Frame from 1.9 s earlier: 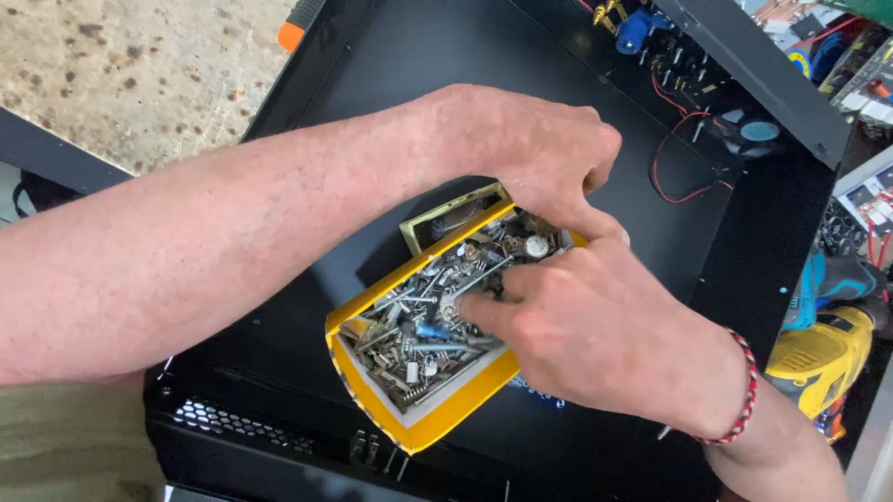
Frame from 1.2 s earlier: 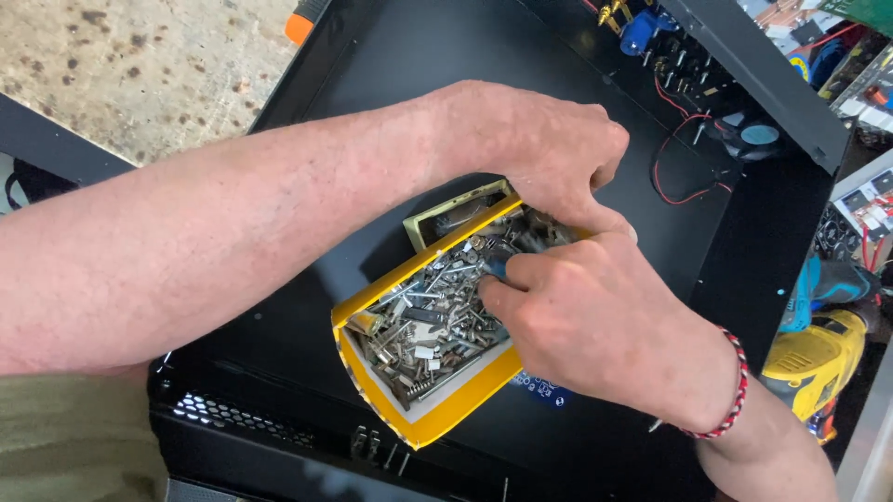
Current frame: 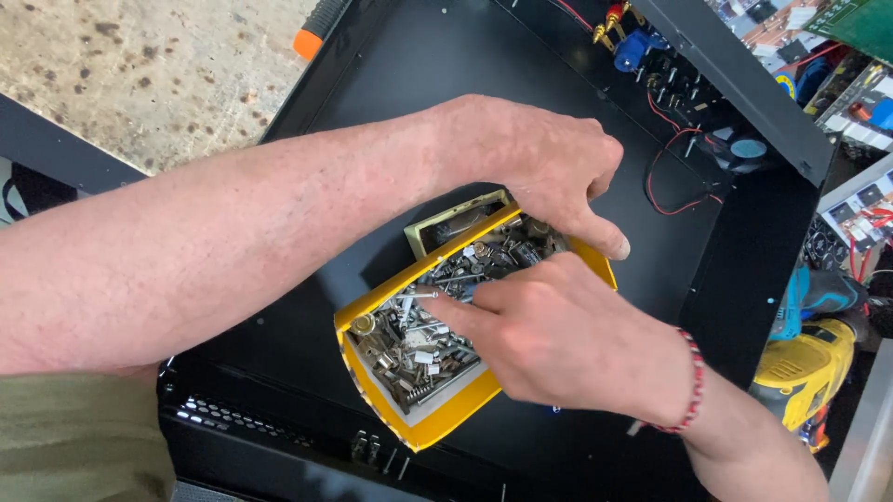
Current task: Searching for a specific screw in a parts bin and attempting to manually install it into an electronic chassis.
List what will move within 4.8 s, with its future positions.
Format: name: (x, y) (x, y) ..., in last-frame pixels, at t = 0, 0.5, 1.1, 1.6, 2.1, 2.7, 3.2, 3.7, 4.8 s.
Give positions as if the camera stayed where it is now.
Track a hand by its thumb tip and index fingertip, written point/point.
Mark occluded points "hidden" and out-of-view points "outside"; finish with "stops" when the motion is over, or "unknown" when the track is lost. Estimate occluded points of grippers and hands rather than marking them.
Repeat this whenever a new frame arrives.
right hand: (477, 329)/(438, 305) (478, 331)/(398, 299) (475, 335)/(407, 313) (473, 358)/(372, 340) (500, 348)/(443, 335) (468, 346)/(371, 330) (496, 386)/(509, 391) (507, 343)/(531, 360) (516, 338)/(471, 328)

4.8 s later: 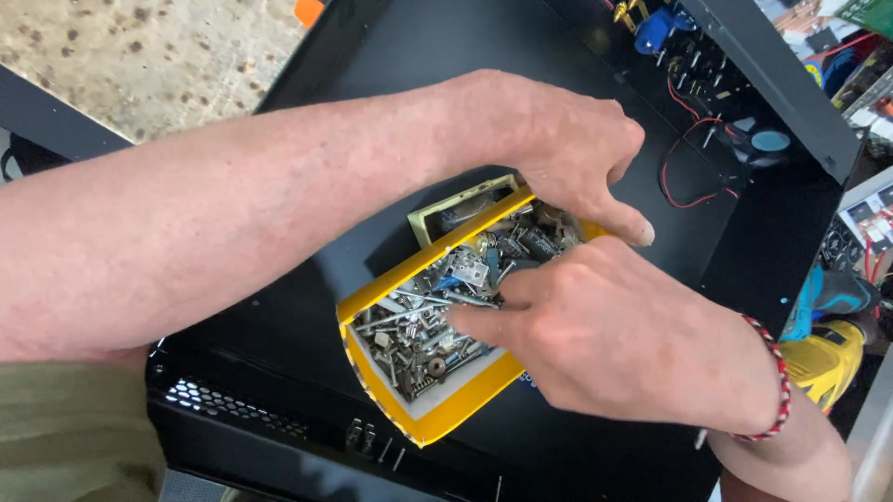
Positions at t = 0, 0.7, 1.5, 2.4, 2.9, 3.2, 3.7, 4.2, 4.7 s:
left hand: (650, 241)/(557, 189) (653, 196)/(565, 197) (649, 197)/(559, 188) (650, 197)/(559, 191) (643, 194)/(557, 195) (648, 196)/(560, 197) stops
right hand: (521, 330)/(475, 318) (588, 302)/(609, 324) (556, 334)/(577, 339) (573, 289)/(460, 264) (566, 311)/(552, 315) (583, 303)/(605, 315) (578, 295)/(590, 310) (560, 301)/(574, 307) (579, 298)/(600, 309)

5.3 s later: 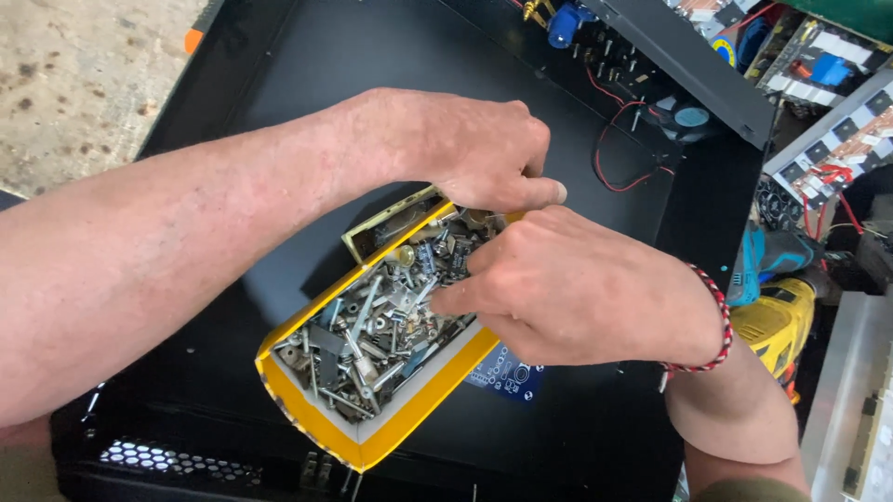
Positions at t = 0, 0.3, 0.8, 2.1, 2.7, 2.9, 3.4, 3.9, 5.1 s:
yellow cardboard box of screws: (395, 322) (398, 320) (395, 323) (393, 323) (397, 325) (395, 324) (399, 324) (400, 320) (329, 131)
left hand: (563, 193)/(476, 191) (559, 191)/(478, 199) (562, 192)/(479, 202) (563, 196)/(481, 194) (564, 193)/(482, 193) (563, 195)/(480, 193) (559, 192)/(478, 195) (554, 190)/(477, 194) outside
right hand: (492, 297)/(464, 309) (495, 297)/(478, 308) (564, 277)/(588, 299) (517, 298)/(528, 309) (509, 309)/(505, 316) (509, 286)/(435, 281) (477, 297)/(496, 310) (439, 314)/(461, 319) (678, 305)/(658, 295)

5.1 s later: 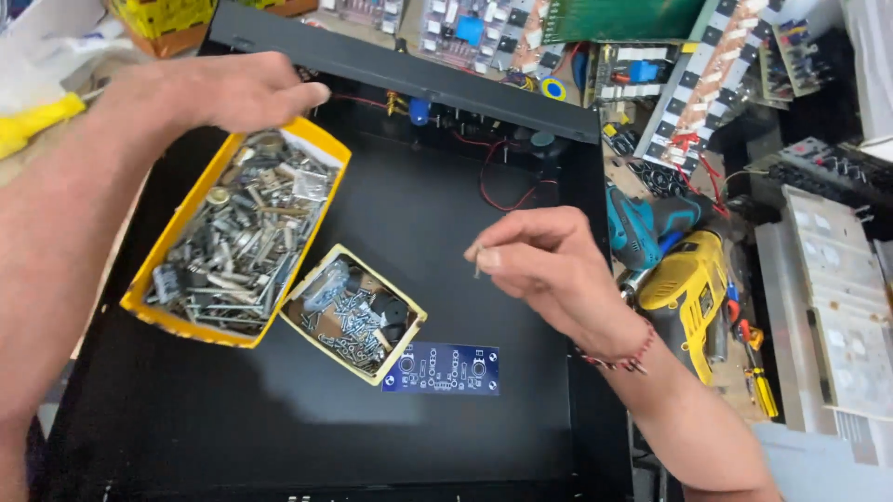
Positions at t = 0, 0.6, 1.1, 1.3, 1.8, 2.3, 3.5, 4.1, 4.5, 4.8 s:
yellow cardboard box of screws: (240, 227) (252, 242) stops
long thin silver screw: (477, 264) (436, 216) (429, 210) (419, 222) (438, 254) (445, 244) (445, 235) (443, 242) stops
left hand: (331, 90)/(268, 109) (367, 124)/(370, 129) (432, 218)/(441, 229) (408, 231)/(421, 234) (421, 259)/(427, 267) (427, 251)/(434, 261) stops
right hand: (480, 259)/(469, 258) (447, 216)/(427, 195) (442, 202)/(425, 186) (447, 221)/(435, 226) (472, 232)/(428, 202) (462, 213)/(453, 206) (455, 229)/(454, 214) (455, 236)/(450, 232) (459, 240)/(448, 228) (459, 244)/(448, 227)

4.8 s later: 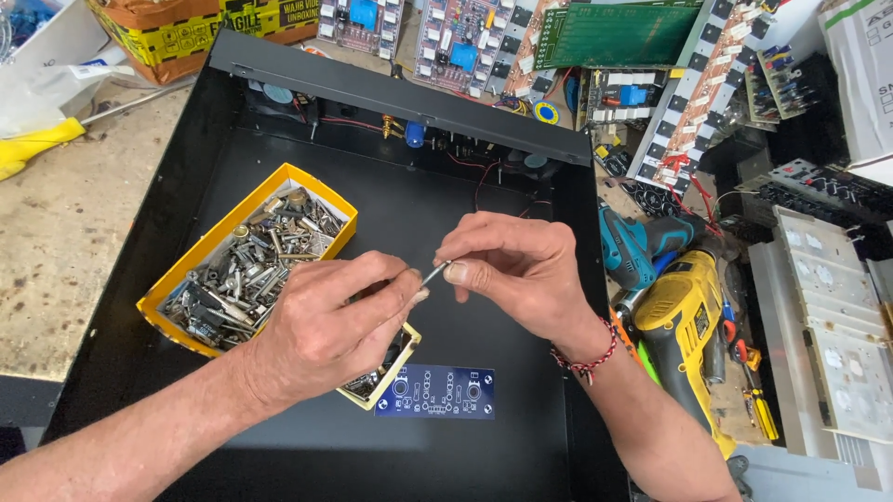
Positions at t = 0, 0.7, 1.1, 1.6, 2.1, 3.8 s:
long thin silver screw: (434, 273) (434, 285) (429, 282) (422, 275) (425, 275) outside
left hand: (414, 281)/(419, 294) (413, 288)/(424, 302) (413, 290)/(432, 294) (409, 279)/(424, 289) (413, 276)/(422, 294) outside
right hand: (447, 274)/(436, 258) (451, 276)/(439, 280) (444, 276)/(437, 284) (438, 262)/(429, 281) (446, 257)/(434, 282) (458, 409)/(463, 430)

